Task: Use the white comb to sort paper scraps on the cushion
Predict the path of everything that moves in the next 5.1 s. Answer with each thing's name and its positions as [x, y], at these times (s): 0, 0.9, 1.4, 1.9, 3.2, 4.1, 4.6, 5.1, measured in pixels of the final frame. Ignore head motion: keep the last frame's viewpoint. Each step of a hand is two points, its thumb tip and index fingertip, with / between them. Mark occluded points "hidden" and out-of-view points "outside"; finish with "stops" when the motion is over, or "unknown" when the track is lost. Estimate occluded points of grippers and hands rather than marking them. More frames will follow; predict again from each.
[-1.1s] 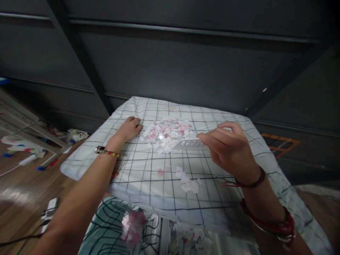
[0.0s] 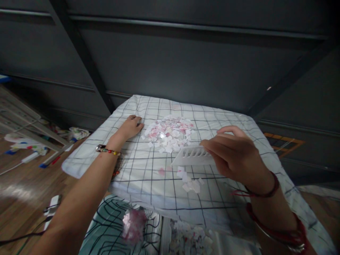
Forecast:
white plastic comb: [194, 156] [208, 155] [207, 160] [207, 155] [185, 147] [192, 162] [222, 174] [194, 169]
right hand: [213, 145]/[200, 152] [225, 143]/[218, 152] [224, 146]/[217, 157] [222, 142]/[215, 153] [210, 144]/[195, 148] [229, 158]/[207, 162] [258, 169]/[235, 171] [225, 166]/[206, 165]

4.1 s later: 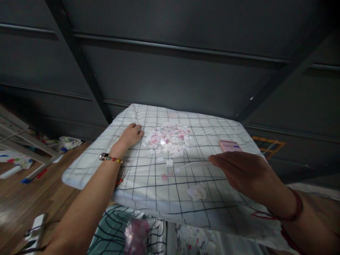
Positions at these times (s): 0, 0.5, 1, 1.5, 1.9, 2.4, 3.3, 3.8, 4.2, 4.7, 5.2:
white plastic comb: [195, 165] [222, 173] [198, 171] [197, 165] [197, 162] [202, 157] [195, 163] [202, 159] [206, 160] [206, 163] [218, 174]
right hand: [226, 159]/[208, 164] [250, 167]/[232, 170] [224, 166]/[207, 167] [221, 161]/[205, 161] [219, 157]/[205, 156] [221, 153]/[209, 153] [218, 157]/[204, 158] [223, 155]/[209, 156] [223, 153]/[210, 154] [230, 160]/[218, 161] [244, 168]/[232, 171]

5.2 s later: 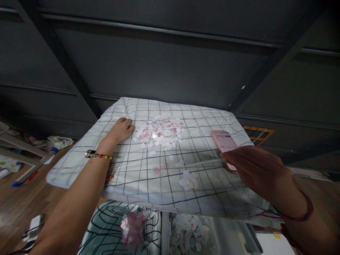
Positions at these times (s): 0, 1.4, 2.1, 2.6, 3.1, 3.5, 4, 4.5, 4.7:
white plastic comb: [206, 164] [205, 162] [203, 157] [201, 155] [202, 164] [203, 158] [193, 153] [189, 149] [191, 156]
right hand: [231, 157]/[219, 160] [227, 155]/[221, 160] [229, 149]/[217, 154] [224, 147]/[213, 150] [224, 157]/[213, 161] [227, 151]/[215, 155] [214, 147]/[202, 152] [208, 144]/[198, 148] [212, 146]/[201, 151]

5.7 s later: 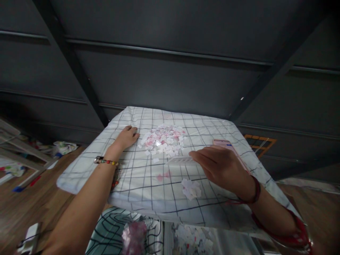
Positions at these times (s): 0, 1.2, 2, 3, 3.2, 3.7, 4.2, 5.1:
white plastic comb: [182, 160] [197, 194] [182, 144] [178, 160] [188, 153] [200, 151] [199, 155] [177, 170]
right hand: [198, 156]/[190, 159] [193, 164]/[192, 170] [196, 137]/[190, 140] [192, 154]/[190, 159] [207, 150]/[201, 158] [222, 149]/[210, 151] [221, 153]/[209, 155] [205, 165]/[189, 168]

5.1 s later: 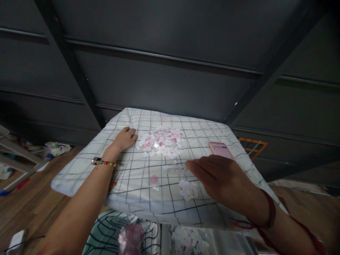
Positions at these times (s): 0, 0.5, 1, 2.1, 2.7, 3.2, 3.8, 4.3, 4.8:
white plastic comb: [177, 170] [177, 171] [178, 179] [186, 159] [193, 155] [199, 148] [205, 157] [205, 151] [194, 159]
right hand: [203, 165]/[188, 168] [194, 164]/[187, 172] [195, 166]/[187, 175] [206, 152]/[197, 159] [212, 149]/[199, 153] [217, 140]/[205, 146] [221, 145]/[208, 149] [222, 145]/[209, 148] [210, 152]/[199, 157]

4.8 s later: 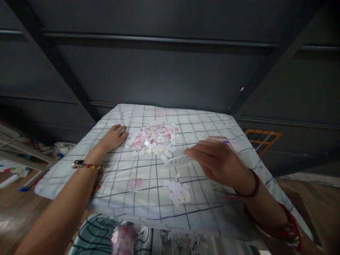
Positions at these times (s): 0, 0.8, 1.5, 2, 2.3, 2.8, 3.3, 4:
white plastic comb: [177, 161] [167, 174] [176, 166] [173, 173] [184, 150] [173, 152] [181, 162] [183, 148]
right hand: [197, 153]/[184, 159] [186, 165]/[175, 172] [197, 155]/[182, 163] [199, 154]/[187, 166] [207, 143]/[192, 147] [196, 148]/[182, 154] [201, 150]/[188, 157] [207, 145]/[191, 148]

